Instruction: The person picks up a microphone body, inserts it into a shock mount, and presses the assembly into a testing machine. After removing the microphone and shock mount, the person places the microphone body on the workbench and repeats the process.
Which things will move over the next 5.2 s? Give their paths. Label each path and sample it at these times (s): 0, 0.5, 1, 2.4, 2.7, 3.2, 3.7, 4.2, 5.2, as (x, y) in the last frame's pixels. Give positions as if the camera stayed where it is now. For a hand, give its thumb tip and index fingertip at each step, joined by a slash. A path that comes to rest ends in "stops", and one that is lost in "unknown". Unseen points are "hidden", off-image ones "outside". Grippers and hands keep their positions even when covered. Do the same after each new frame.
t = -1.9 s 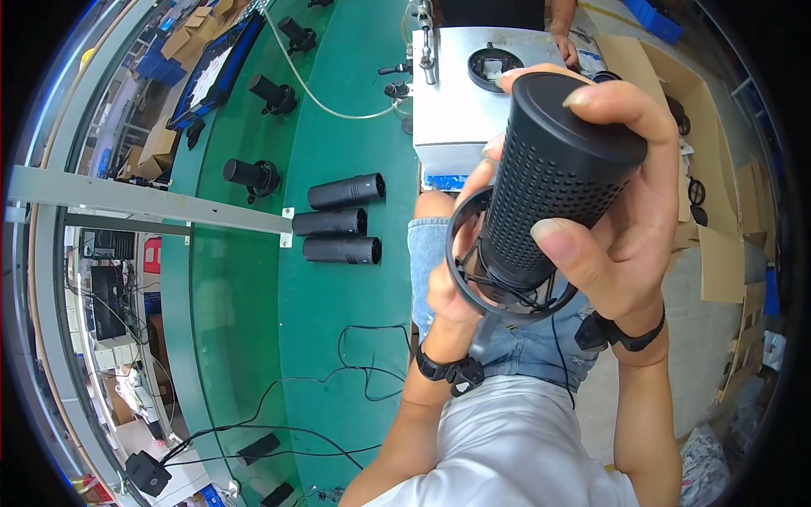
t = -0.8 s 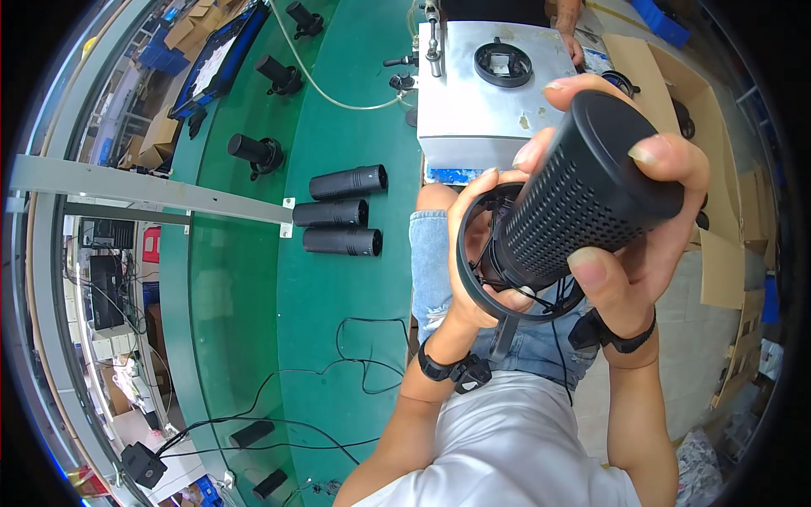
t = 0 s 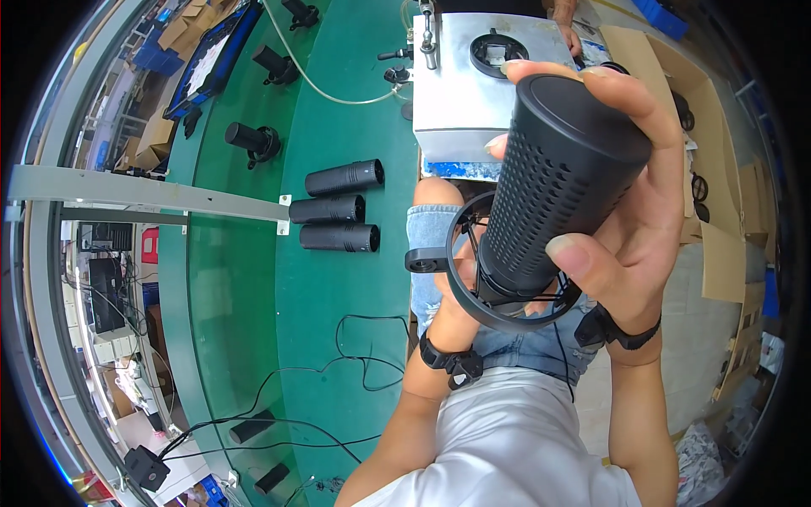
black microphone with shock mount: (547, 200) (527, 187) (440, 225) (229, 268) stops
black microphone body: (252, 426) (252, 426) (252, 426) (239, 392) (291, 388) (556, 87) (542, 21) (508, 30) (512, 40)
black ring shock mount: (498, 53) (498, 53) (498, 53) (498, 53) (498, 53) (498, 53) (498, 53) (498, 53) (442, 27)
left hand: (452, 246)/(508, 208) (432, 250)/(494, 201) (430, 265)/(375, 218) (223, 385)/(210, 392) (316, 251)/(306, 209) (523, 188)/(500, 140) (544, 169)/(555, 180) (550, 177)/(552, 178) (394, 47)/(389, 61)
right hand: (546, 268)/(592, 53) (549, 196)/(560, 62) (426, 258)/(415, 187) (510, 227)/(507, 214) (483, 201)/(464, 184) (579, 103)/(510, 59) (560, 8)/outside (495, 21)/(507, 8) (496, 27)/(503, 19)

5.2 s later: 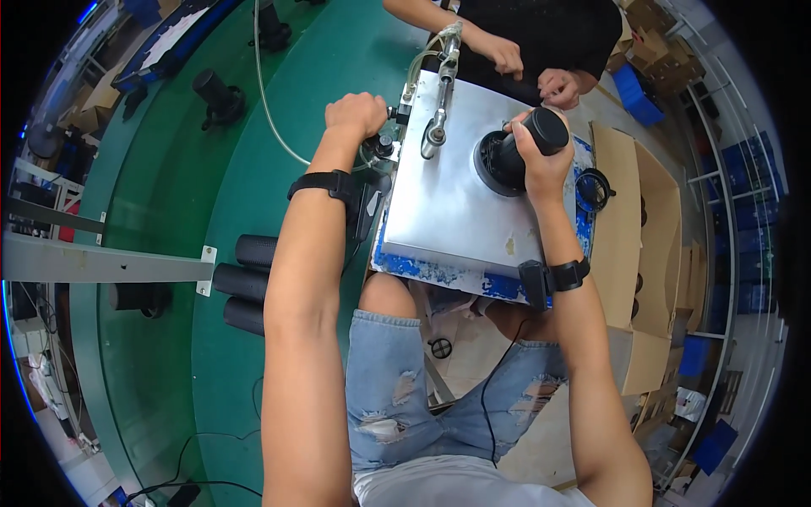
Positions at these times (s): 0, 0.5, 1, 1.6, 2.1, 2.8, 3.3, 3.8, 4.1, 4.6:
black microphone body: (526, 144) (621, 116) (159, 458) (142, 388) stops
black ring shock mount: (503, 162) (558, 157) (190, 399) (160, 373) stops
left hand: (379, 94)/(365, 106) (392, 229)/(360, 157) (200, 356)/(172, 352) (151, 346)/(138, 371) (238, 349)/(211, 347) (233, 349)/(208, 347) (230, 344)/(205, 342) (220, 319)/(199, 311) (168, 387)/(151, 387) (158, 442)/(138, 450)
right hand: (518, 125)/(530, 118) (728, 178)/(677, 92) (431, 336)/(426, 316) (421, 328)/(422, 314) (418, 338)/(419, 323) (412, 336)/(415, 322) (410, 334)/(413, 320) (418, 334)/(420, 322) (423, 324)/(422, 308) (436, 314)/(435, 306)

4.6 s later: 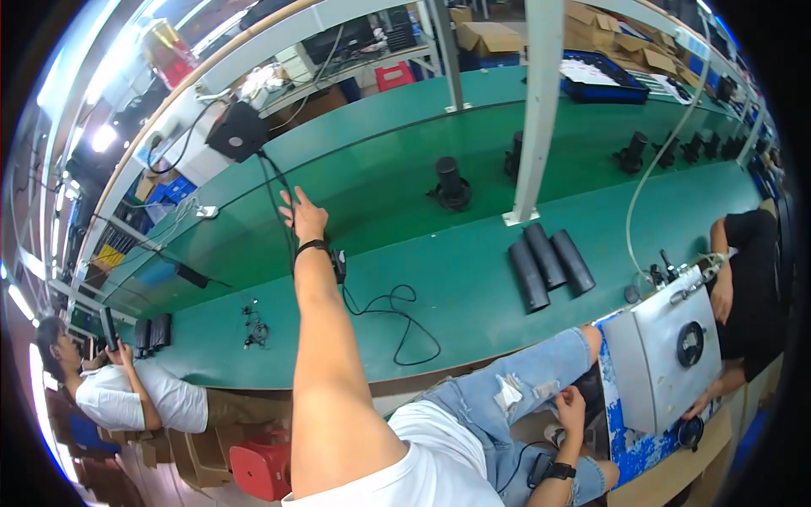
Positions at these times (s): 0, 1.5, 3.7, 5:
black microphone body: hidden (730, 337) (747, 335) (645, 428)
black ring shock mount: (691, 343) (691, 343) (733, 317) (628, 401)
left hand: (316, 209)/(296, 189) (601, 377)/(608, 379) (668, 343)/(692, 258) (603, 410)/(644, 358)
right hand: (558, 393)/(561, 389) (729, 354)/(739, 348) unknown

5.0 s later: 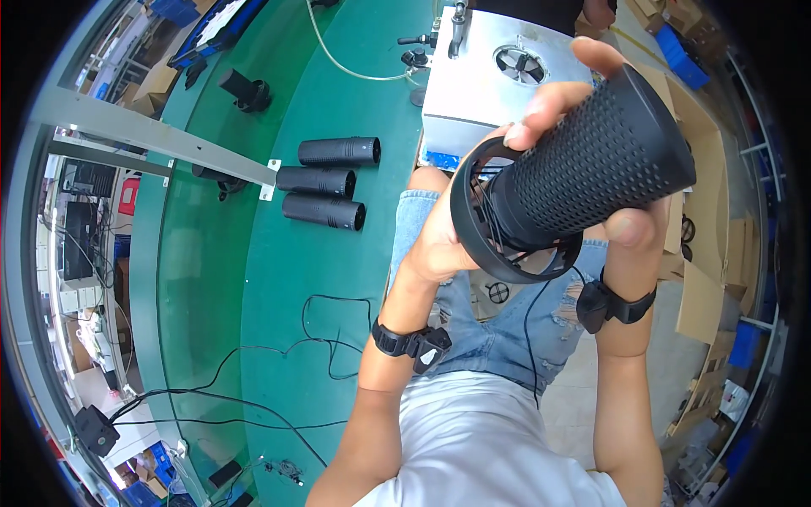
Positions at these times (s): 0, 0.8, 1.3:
black microphone body: (585, 165) (543, 138) (535, 163)
black ring shock mount: (513, 213) (504, 196) (498, 225)
left hand: (501, 252)/(484, 135) (472, 220)/(492, 164) (450, 211)/(492, 199)
right hand: (622, 268)/(570, 40) (533, 144)/(530, 63) (535, 180)/(516, 81)

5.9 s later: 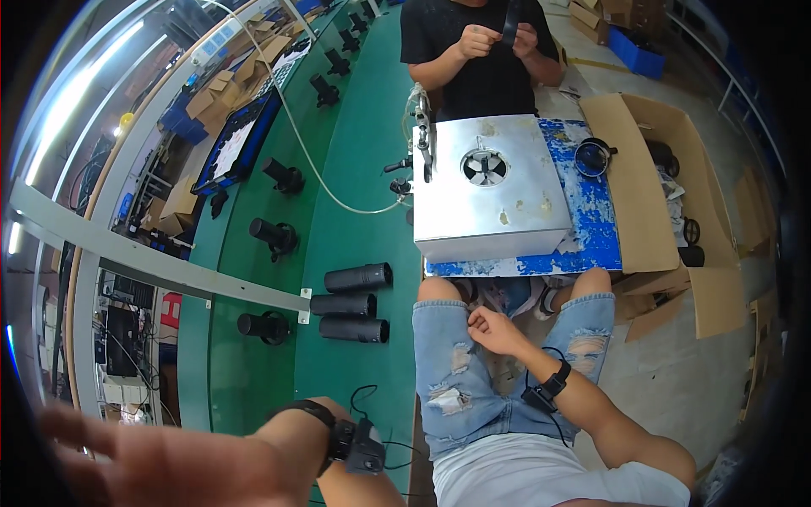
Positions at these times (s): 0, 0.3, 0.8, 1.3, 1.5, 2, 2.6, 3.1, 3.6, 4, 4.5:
black microphone body: hidden hidden hidden hidden hidden outside outside outside (294, 391) (494, 290) (551, 274)
right hand: (469, 332)/(472, 324) (471, 322)/(473, 316) (473, 330)/(475, 325) (475, 326)/(478, 320) (476, 331)/(479, 325) (483, 324)/(483, 317) (498, 318)/(496, 315) (520, 318)/(520, 316) (484, 303)/(480, 295) (522, 262)/(456, 256) (592, 285)/(554, 222)

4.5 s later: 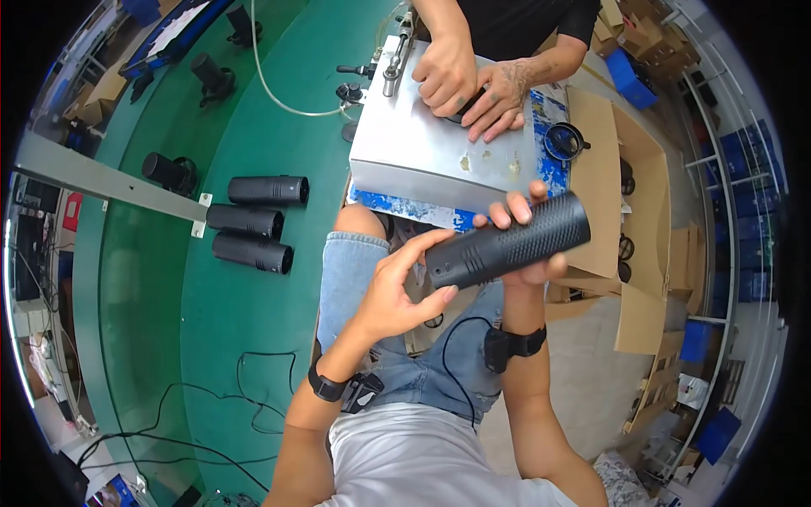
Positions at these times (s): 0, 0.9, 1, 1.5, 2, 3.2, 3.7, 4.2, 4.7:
black microphone body: (507, 241) (470, 77) (476, 82) (474, 83) (477, 84) (430, 212) (456, 231) (459, 207) (381, 258)
black ring shock mount: (466, 105) (466, 105) (466, 105) (451, 100) (451, 99) (392, 286) (410, 304) (422, 271) (358, 293)
left hand: (451, 288)/(445, 232) (434, 247)/(444, 246) (436, 248)/(445, 244) (348, 66)/(350, 62) (360, 66)/(351, 78) (352, 285)/(412, 223) (359, 275)/(420, 231) (391, 293)/(409, 222) (341, 297)/(307, 249)
right hand: (563, 269)/(536, 185) (458, 69)/(470, 55) (454, 68)/(472, 58) (458, 71)/(467, 69) (461, 70)/(470, 69) (457, 252)/(452, 121) (456, 311)/(491, 147) (449, 248)/(494, 123) (373, 289)/(377, 211)

